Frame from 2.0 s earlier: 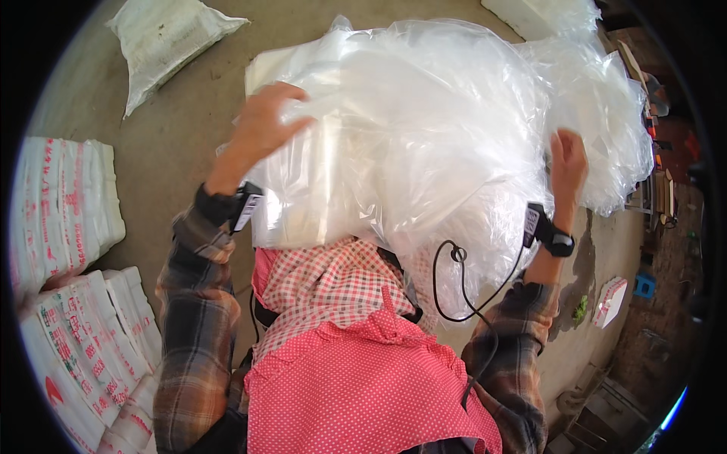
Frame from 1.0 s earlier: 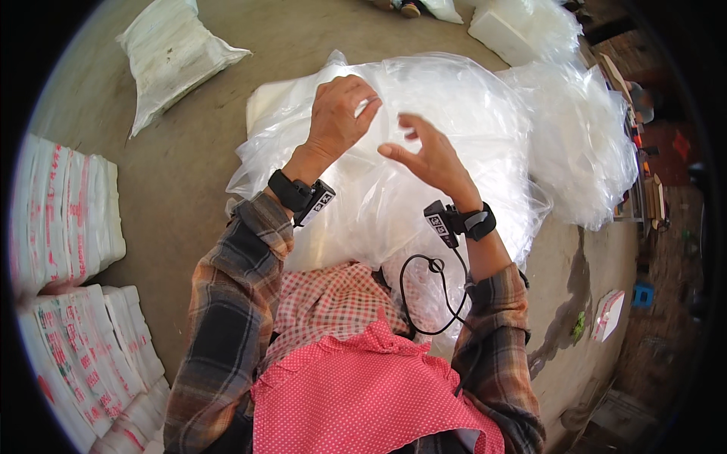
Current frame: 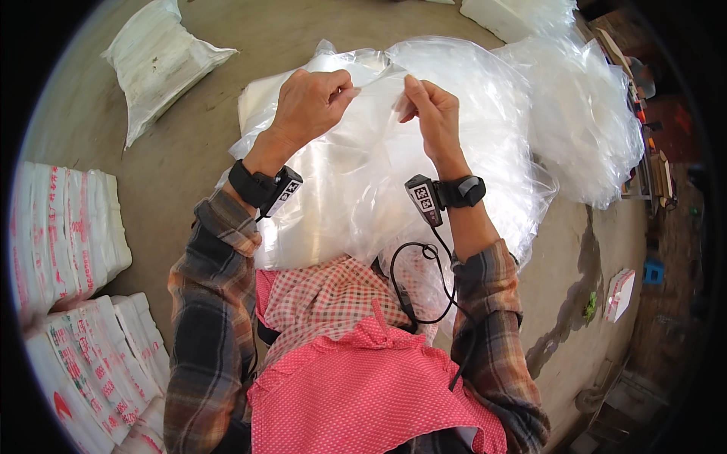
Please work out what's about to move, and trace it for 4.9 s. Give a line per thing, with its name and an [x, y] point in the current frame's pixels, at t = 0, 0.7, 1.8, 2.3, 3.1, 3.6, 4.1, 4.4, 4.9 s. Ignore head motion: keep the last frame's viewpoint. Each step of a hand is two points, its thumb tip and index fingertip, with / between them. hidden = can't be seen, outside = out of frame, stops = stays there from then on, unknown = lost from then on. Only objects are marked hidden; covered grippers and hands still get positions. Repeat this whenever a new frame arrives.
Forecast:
clear plastic bag: [375, 159] [374, 148] [380, 165] [380, 170] [389, 169] [386, 170] [382, 179] [384, 184] [369, 180]
left hand: [354, 90]/[340, 95] [288, 63]/[278, 71] [222, 90]/[220, 84] [344, 212]/[359, 156] [247, 174]/[249, 173] [348, 226]/[357, 202] [358, 233]/[373, 233] [261, 192]/[277, 183] [229, 207]/[247, 190]
right hand: [411, 82]/[403, 107] [438, 132]/[450, 131] [561, 152]/[569, 145] [462, 226]/[465, 214] [537, 184]/[537, 179] [517, 149]/[518, 140] [393, 243]/[396, 233] [499, 258]/[493, 237] [467, 152]/[466, 146]

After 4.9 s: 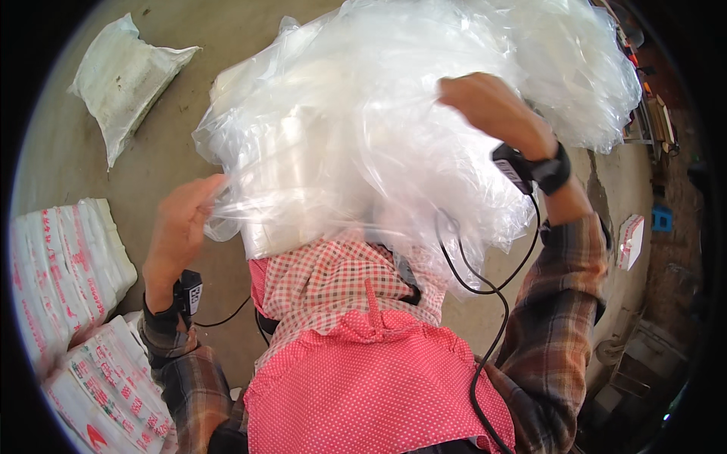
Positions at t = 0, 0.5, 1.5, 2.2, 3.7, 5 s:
clear plastic bag: [346, 148] [340, 112] [436, 101] [422, 84] hidden hidden
clear plastic bag: hidden hidden [294, 167] [294, 185] [305, 151] [324, 133]
left hand: [203, 205]/[218, 183] [180, 126]/[185, 134] [249, 171]/[249, 166] [288, 184]/[285, 177] [247, 152]/[259, 171] [314, 117]/[279, 75]
right hand: [448, 101]/[446, 95] [523, 172]/[519, 129] [491, 108]/[492, 117] [344, 136]/[355, 152] [310, 145]/[319, 137] [339, 72]/[333, 48]

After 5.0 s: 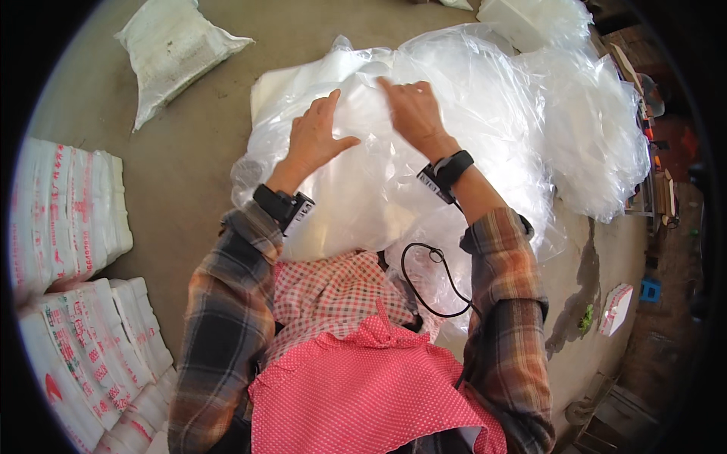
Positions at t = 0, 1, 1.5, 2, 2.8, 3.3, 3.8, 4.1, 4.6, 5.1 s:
clear plastic bag: [363, 159] [407, 148] [391, 141] [390, 153] [395, 177] [397, 176] [391, 175] [391, 173] [395, 165] [402, 157]
left hand: [357, 141]/[335, 93] [316, 97]/[307, 72] [349, 124]/[349, 91] [373, 88]/[376, 94] [390, 125]/[395, 122] [370, 119]/[368, 119] [385, 134]/[380, 114] [384, 128]/[392, 97] [360, 125]/[379, 96] [347, 79]/[337, 82]
right hand: [391, 106]/[392, 82] [548, 117]/[548, 107] [470, 107]/[472, 88] [387, 116]/[399, 89] [408, 102]/[404, 115] [420, 107]/[422, 111] [425, 104]/[421, 100] [411, 112]/[409, 98] [458, 97]/[449, 102] [490, 112]/[490, 114]

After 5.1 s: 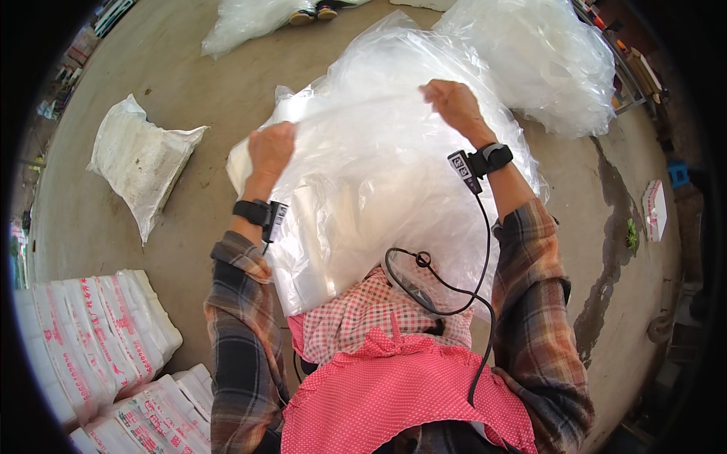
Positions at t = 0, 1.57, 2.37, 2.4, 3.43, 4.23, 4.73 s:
clear plastic bag: [369, 176] [357, 212] [366, 206] [367, 208] [383, 134] [366, 135] [366, 135]
left hand: [290, 131]/[284, 137] [330, 244]/[328, 243] [281, 262]/[281, 242] [294, 272]/[291, 243] [498, 171]/[506, 174] [311, 205]/[313, 202] [299, 219]/[307, 219]
right hand: [427, 93]/[429, 94] [455, 156]/[456, 148] [468, 245]/[456, 207] [473, 237]/[459, 186] [338, 240]/[316, 229] [553, 84]/[550, 52] unknown

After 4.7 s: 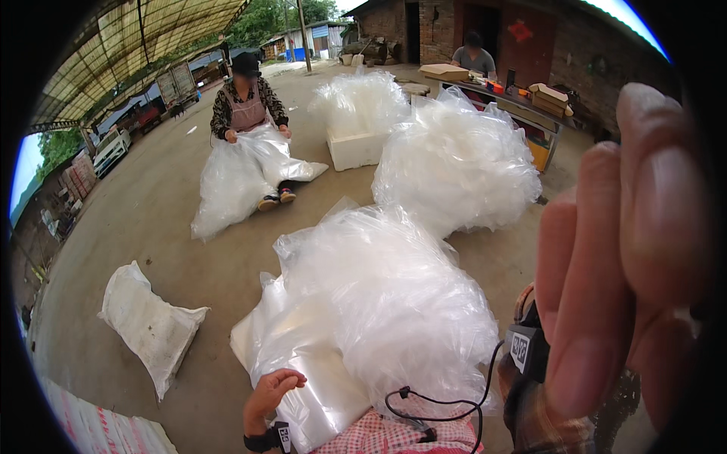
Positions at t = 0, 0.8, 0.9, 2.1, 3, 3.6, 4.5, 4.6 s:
clear plastic bag: [307, 363] [307, 363] [307, 363] [302, 387] [305, 388] [304, 385] [321, 357] [329, 350]
left hand: [295, 380]/[301, 379] [271, 389]/[268, 385] [273, 392]/[267, 389] [287, 394]/[284, 388] [276, 377]/[282, 385] [276, 367]/[285, 366] [252, 411]/[251, 420] [255, 410]/[252, 415]
right hand: [538, 332]/[527, 195] [343, 302]/[333, 293] [338, 332]/[328, 323] [328, 355]/[332, 356] [334, 363]/[334, 362] [305, 368]/[307, 365] [406, 261]/[408, 270] [426, 274]/[433, 281]

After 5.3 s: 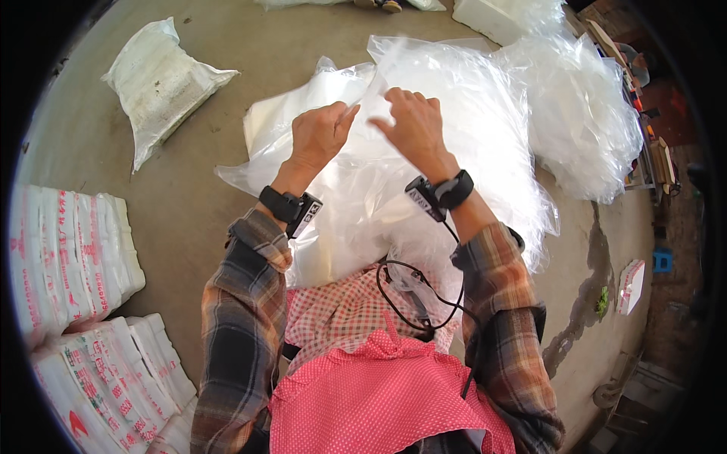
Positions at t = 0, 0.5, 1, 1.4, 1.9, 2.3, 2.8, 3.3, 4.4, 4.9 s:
clear plastic bag: [369, 170] [374, 159] [391, 153] [397, 168] [381, 171] [376, 169] [374, 154] [445, 137] [461, 152] [461, 152]
clear plastic bag: hidden hidden hidden hidden hidden hidden hidden [302, 195] [327, 227] [365, 229]
left hand: [352, 110]/[331, 125] [304, 88]/[295, 101] [230, 120]/[222, 128] [293, 159]/[290, 140] [297, 219]/[294, 205] [220, 197]/[220, 198] [268, 149]/[272, 137] [463, 246]/[477, 242] [346, 268]/[349, 260] [334, 211]/[349, 215]
right hand: [369, 131]/[390, 101] [425, 88]/[432, 99] [539, 143]/[540, 154] [562, 123]/[551, 115] [481, 160]/[486, 159] [542, 166]/[545, 174] [494, 210]/[486, 173] [466, 114]/[500, 107] [384, 196]/[383, 218] [382, 222]/[387, 224]

